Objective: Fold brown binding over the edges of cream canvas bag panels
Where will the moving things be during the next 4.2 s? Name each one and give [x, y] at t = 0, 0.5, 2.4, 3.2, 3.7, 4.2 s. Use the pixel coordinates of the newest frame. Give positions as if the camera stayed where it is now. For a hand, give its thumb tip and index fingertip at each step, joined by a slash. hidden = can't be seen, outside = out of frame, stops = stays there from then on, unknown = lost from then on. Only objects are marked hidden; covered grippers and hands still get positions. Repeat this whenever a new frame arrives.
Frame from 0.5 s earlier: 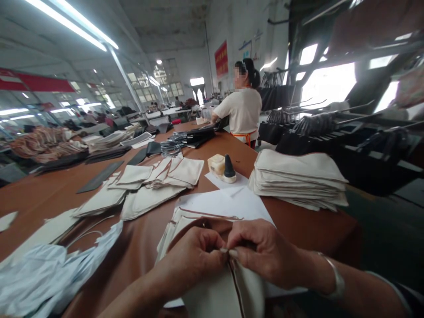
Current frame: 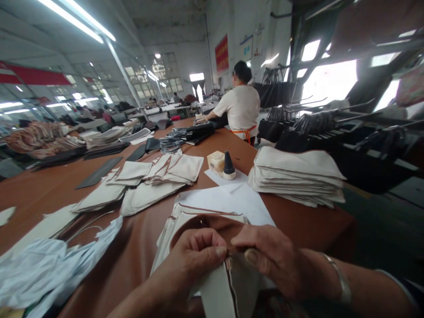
cream canvas bag panel with brown trim: [225, 283] [244, 290] hidden hidden [254, 144] [293, 160]
left hand: [232, 247]/[223, 257] [239, 254]/[226, 266] unknown
right hand: [249, 255]/[233, 247] [240, 253]/[249, 260] unknown

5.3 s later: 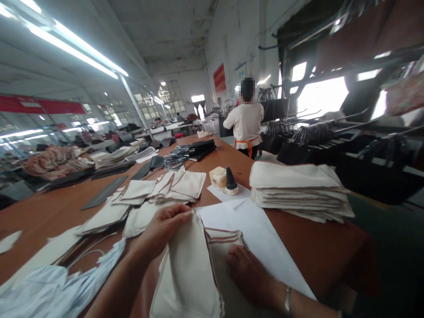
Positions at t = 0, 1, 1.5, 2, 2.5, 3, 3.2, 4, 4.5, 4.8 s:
cream canvas bag panel with brown trim: [189, 269] outside outside outside outside outside outside outside outside outside
left hand: [193, 210]/[190, 215] [222, 303]/[219, 291] [232, 289]/[219, 289] [231, 281]/[228, 295] [225, 278]/[226, 300] [238, 290]/[231, 298] [237, 294]/[229, 301] [244, 313]/outside outside/[228, 317] outside

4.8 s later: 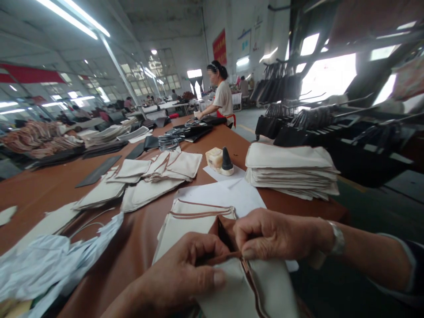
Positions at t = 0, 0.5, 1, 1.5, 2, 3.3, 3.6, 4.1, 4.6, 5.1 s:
cream canvas bag panel with brown trim: [248, 288] [249, 285] [251, 276] [246, 274] [249, 279] [238, 229] [190, 251] [197, 254] [232, 264] [243, 268]
left hand: [231, 280]/[227, 273] [236, 258]/[232, 267] [235, 256]/[234, 262] [243, 247]/[236, 259] [246, 254]/[241, 263] [223, 239]/[208, 248] [210, 235]/[201, 248] [167, 273]/[179, 255] [226, 252]/[226, 244] [239, 239]/[231, 251]
right hand: [245, 259]/[250, 256] [249, 260]/[246, 258] [260, 245]/[251, 246] [256, 235]/[250, 234] [255, 250]/[248, 252] [242, 194]/[234, 185] [200, 264]/[195, 239] [217, 215]/[222, 221] [236, 241]/[231, 241] [246, 243]/[247, 242]

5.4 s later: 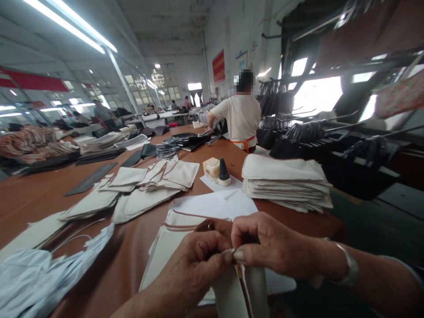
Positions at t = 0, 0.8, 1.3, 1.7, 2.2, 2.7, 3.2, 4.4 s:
cream canvas bag panel with brown trim: [240, 290] [247, 293] [247, 293] [247, 298] [256, 292] [260, 295] [253, 296] [261, 297]
left hand: [238, 256]/[229, 270] [234, 253]/[231, 266] [243, 258]/[232, 263] [239, 252]/[232, 266] [242, 263]/[230, 275] [243, 264]/[233, 272] [229, 263]/[228, 276] [220, 262]/[227, 272]
right hand: [235, 259]/[241, 257] [240, 254]/[243, 255] [241, 257]/[236, 257] [252, 265]/[246, 274] [242, 255]/[251, 267] [240, 255]/[256, 269] [247, 271]/[251, 275] [249, 264]/[245, 271]

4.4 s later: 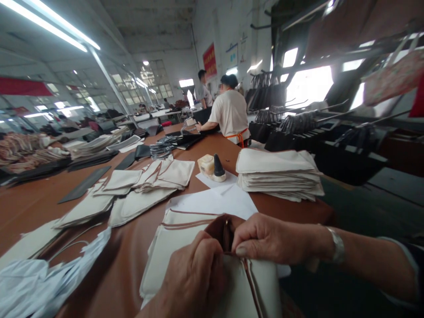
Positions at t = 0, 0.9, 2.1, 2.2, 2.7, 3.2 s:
cream canvas bag panel with brown trim: [248, 284] [244, 293] [248, 234] [246, 222] [276, 159] [280, 159]
cream canvas bag panel with brown trim: [167, 249] [167, 249] [167, 249] [167, 249] [167, 249] [190, 260]
left hand: [212, 255]/[219, 264] [220, 253]/[225, 257] [211, 208]/[208, 217] [218, 181]/[213, 185] [206, 215]/[206, 209] [222, 227]/[218, 224]
right hand: [239, 255]/[237, 262] [246, 265]/[243, 271] [238, 228]/[228, 177] [239, 207]/[232, 188] [297, 156]/[304, 151] [242, 187]/[239, 185]

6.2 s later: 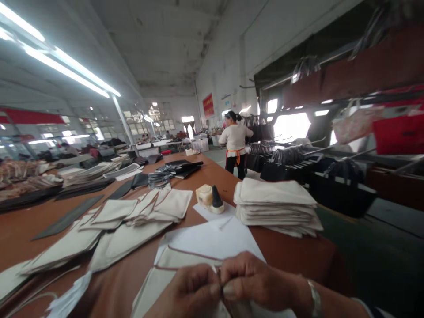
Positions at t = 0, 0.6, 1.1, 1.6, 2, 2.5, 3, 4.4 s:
cream canvas bag panel with brown trim: [233, 309] outside outside outside outside outside outside outside
left hand: [224, 288]/[215, 301] [226, 298]/[215, 309] [224, 291]/[217, 311] [228, 302]/outside [224, 300]/outside [230, 304]/outside [220, 293]/outside [219, 295]/outside
right hand: [228, 296]/[231, 295] [225, 301]/[227, 294] [227, 297]/[225, 297] [227, 296]/[227, 301] [223, 311]/[227, 299] [222, 309]/[224, 305] [229, 304]/[221, 313] [232, 299]/[234, 300]

